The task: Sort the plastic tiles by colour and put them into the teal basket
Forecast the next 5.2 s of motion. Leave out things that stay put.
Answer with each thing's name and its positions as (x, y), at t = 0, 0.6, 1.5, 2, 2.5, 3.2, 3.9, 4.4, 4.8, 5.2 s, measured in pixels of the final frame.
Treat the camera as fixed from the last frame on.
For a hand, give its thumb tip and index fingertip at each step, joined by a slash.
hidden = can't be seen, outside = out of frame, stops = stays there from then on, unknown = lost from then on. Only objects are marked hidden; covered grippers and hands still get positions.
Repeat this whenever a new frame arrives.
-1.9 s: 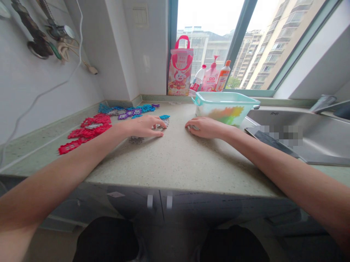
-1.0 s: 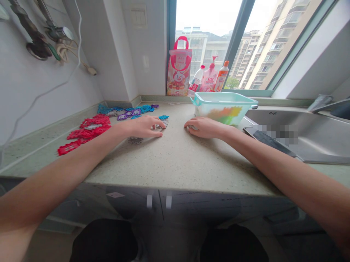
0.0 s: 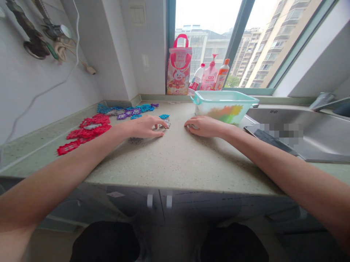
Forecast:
grey plastic tile: hidden hidden hidden hidden hidden (121, 108) (154, 125) stops
left hand: (163, 134)/(168, 129) (149, 119)/(153, 115) (109, 94)/(112, 88) (119, 116)/(118, 106) unknown

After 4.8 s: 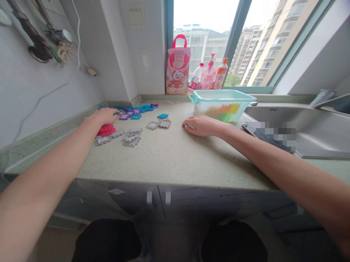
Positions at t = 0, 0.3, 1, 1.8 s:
grey plastic tile: hidden (119, 116) (159, 121) (176, 129)
left hand: (120, 117)/(118, 114) (120, 118)/(115, 114) (159, 124)/(162, 116) (110, 120)/(100, 121)

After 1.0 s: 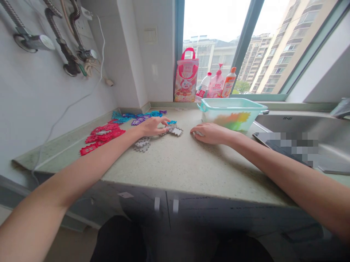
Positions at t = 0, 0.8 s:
grey plastic tile: (167, 127) (184, 135)
left hand: (167, 130)/(171, 123) (123, 126)/(114, 126)

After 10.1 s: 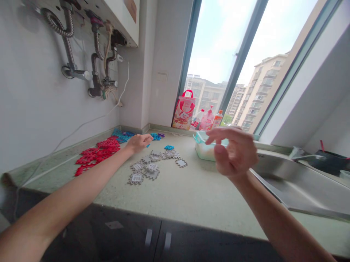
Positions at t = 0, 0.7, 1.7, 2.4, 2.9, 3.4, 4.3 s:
blue plastic tile: (169, 148) (170, 149) (154, 143) hidden hidden hidden hidden
grey plastic tile: (181, 163) (176, 162) (182, 162) (189, 167) (189, 167) (193, 169) (189, 166)
left hand: (152, 139)/(152, 142) (166, 150)/(169, 145) (158, 154)/(146, 153) (165, 163)/(162, 153) stops
right hand: (198, 147)/(196, 135) (172, 167)/(168, 153) (180, 167)/(179, 164) (185, 156)/(183, 150) (184, 163)/(184, 160) (191, 163)/(188, 160) (189, 171)/(188, 167)

